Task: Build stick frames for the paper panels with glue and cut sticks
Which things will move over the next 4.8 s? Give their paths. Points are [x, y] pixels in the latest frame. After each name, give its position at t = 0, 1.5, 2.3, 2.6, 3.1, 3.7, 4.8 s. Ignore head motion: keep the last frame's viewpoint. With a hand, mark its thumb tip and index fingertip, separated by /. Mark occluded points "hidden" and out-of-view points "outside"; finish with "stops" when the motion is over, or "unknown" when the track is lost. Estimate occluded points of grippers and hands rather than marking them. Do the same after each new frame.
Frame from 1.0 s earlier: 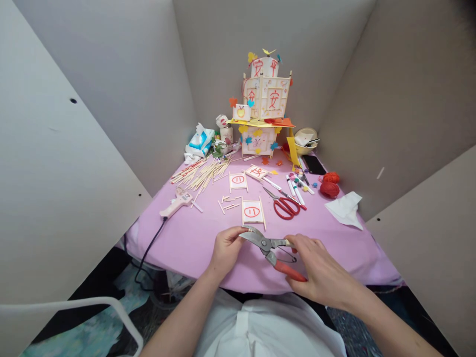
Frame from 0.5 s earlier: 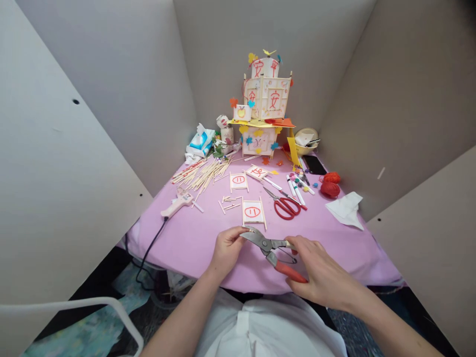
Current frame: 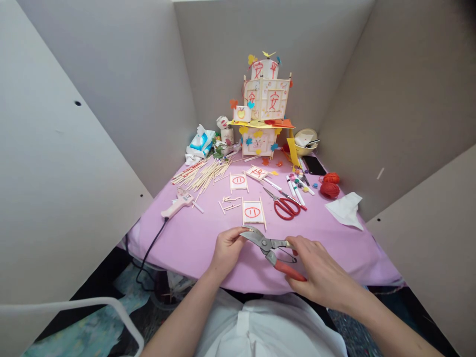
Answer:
red-handled metal shears: [269, 248] [270, 248] [269, 248] [270, 249] [270, 251] [280, 239] [290, 230]
short wooden stick: [249, 230] [248, 230] [248, 229] [248, 230] [246, 231] [248, 229] [239, 226]
left hand: [247, 236]/[254, 230] [249, 236]/[254, 232] [248, 236]/[255, 231] [247, 237]/[255, 231] [249, 238]/[257, 233] [249, 232]/[252, 231] [240, 227]/[243, 226]
right hand: [292, 270]/[284, 249] [295, 275]/[285, 247] [296, 276]/[284, 249] [299, 277]/[284, 252] [299, 276]/[289, 261] [296, 257]/[296, 253] [293, 255]/[285, 240]

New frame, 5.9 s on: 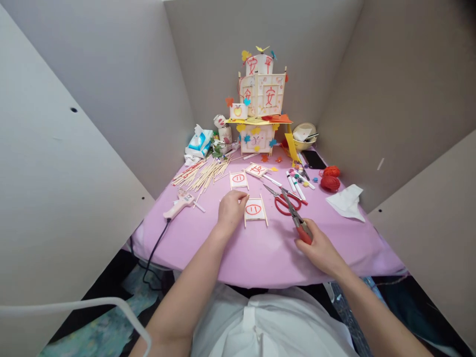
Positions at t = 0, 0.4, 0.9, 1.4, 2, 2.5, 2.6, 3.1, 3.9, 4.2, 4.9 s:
red-handled metal shears: [297, 220] [294, 223] [292, 221] [290, 221] [288, 221] [280, 215] [279, 215] [274, 220] [269, 227] [261, 229] [267, 225]
short wooden stick: [247, 195] hidden hidden hidden hidden [258, 226] [262, 231] [267, 234] [265, 242] stops
left hand: [247, 196]/[250, 197] [239, 192]/[241, 193] [223, 194]/[225, 194] [221, 196]/[223, 195] [230, 198]/[231, 200] [260, 228]/[259, 227] [265, 232]/[263, 230] [271, 239]/[271, 239] [263, 248]/[268, 246] [264, 249]/[271, 247] [259, 240]/[264, 241]
right hand: [298, 239]/[296, 224] [297, 241]/[295, 227] [294, 240]/[294, 227] [292, 240]/[293, 226] [291, 242]/[292, 228] [277, 232]/[274, 212] [273, 230]/[270, 214] [272, 236]/[268, 225] [274, 243]/[270, 235] [270, 244]/[264, 237] [272, 241]/[268, 232]

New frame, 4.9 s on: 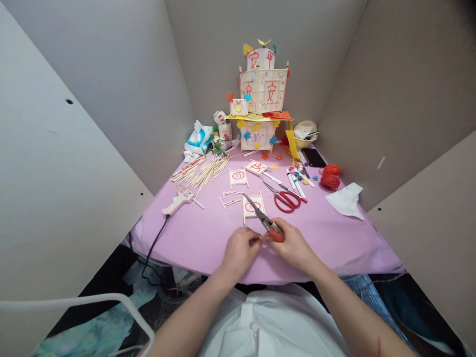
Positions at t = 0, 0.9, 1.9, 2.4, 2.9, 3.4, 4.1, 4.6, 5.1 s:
red-handled metal shears: [266, 221] [228, 194] [225, 195] [231, 189] [250, 196] [260, 201] [257, 216] [252, 217] [246, 217]
short wooden stick: [263, 236] hidden hidden hidden [248, 209] [253, 216] [235, 201] [233, 201] [229, 201]
left hand: [258, 237]/[263, 238] [237, 208]/[239, 207] [236, 207]/[238, 208] [236, 203]/[236, 205] [249, 209]/[248, 208] [254, 217]/[251, 220] [236, 203]/[237, 202] [233, 203]/[233, 201] [231, 205]/[234, 202]
right hand: [271, 238]/[267, 229] [240, 202]/[238, 200] [239, 203]/[237, 200] [242, 200]/[242, 194] [249, 213]/[248, 200] [251, 217]/[255, 203] [267, 233]/[270, 225] [263, 232]/[269, 228] [255, 232]/[261, 227]

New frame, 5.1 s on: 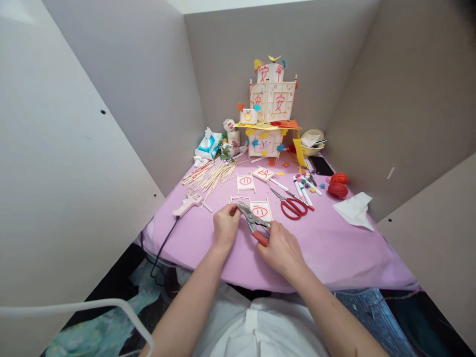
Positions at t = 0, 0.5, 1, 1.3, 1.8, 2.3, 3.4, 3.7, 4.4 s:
red-handled metal shears: [254, 222] [252, 222] [250, 222] [251, 222] [254, 223] [257, 224] [266, 223] [263, 224] [270, 221]
short wooden stick: [237, 205] hidden hidden hidden hidden [242, 205] [246, 208] stops
left hand: [239, 210]/[242, 207] [238, 210]/[242, 208] [237, 212]/[241, 208] [238, 211]/[242, 209] [242, 209]/[246, 209] [243, 210]/[246, 207] [249, 212]/[251, 210] stops
right hand: [263, 237]/[268, 232] [261, 238]/[266, 233] [259, 241]/[263, 233] [262, 240]/[265, 232] [261, 244]/[266, 233] [265, 245]/[265, 238] [279, 241]/[281, 232] [277, 241]/[280, 233] [281, 234]/[283, 232]

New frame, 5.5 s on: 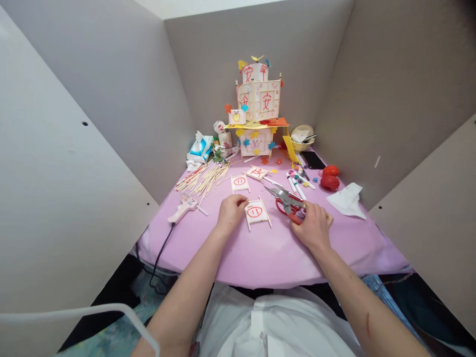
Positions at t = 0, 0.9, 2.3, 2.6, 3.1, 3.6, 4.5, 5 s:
red-handled metal shears: [290, 202] [290, 204] [290, 202] [294, 200] [316, 194] [314, 196] [314, 204] [314, 204]
short wooden stick: hidden hidden [234, 200] [233, 201] [237, 201] [243, 206] stops
left hand: [247, 203]/[250, 202] [219, 201]/[218, 201] [232, 202]/[236, 198] [234, 204]/[235, 201] [238, 205]/[237, 199] [246, 210]/[244, 206] [249, 212]/[250, 211] [249, 214]/[248, 212]
right hand: [293, 216]/[303, 204] [294, 217]/[303, 205] [294, 218]/[302, 205] [298, 216]/[306, 205] [312, 204]/[331, 202] [298, 199]/[308, 187] [252, 206]/[247, 209] [249, 207]/[244, 209]

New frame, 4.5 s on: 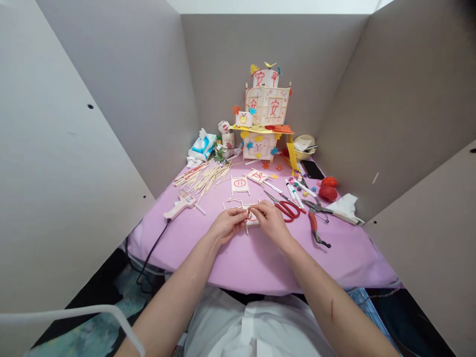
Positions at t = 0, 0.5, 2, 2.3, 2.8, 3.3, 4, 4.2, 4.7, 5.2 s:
red-handled metal shears: [317, 213] [317, 213] [317, 213] [317, 213] [317, 213] [317, 213] [321, 209] [337, 208] [273, 252] [247, 257]
short wooden stick: [248, 210] [246, 210] [245, 213] [246, 213] [249, 211] [259, 226] [262, 222] [260, 219] [267, 215] [267, 222]
left hand: [250, 215]/[250, 213] [249, 216]/[248, 215] [247, 216]/[243, 214] [248, 215]/[245, 213] [252, 212]/[252, 213] [260, 229]/[263, 229] [263, 226]/[264, 226] [262, 222]/[262, 223] [270, 214]/[267, 217] [268, 220]/[265, 223]
right hand: [253, 209]/[248, 212] [250, 210]/[245, 211] [250, 216]/[245, 213] [250, 215]/[245, 213] [253, 213]/[251, 216] [264, 227]/[263, 232] [317, 222]/[321, 224] [341, 221]/[343, 224] [281, 277]/[278, 254] [272, 292]/[254, 241]

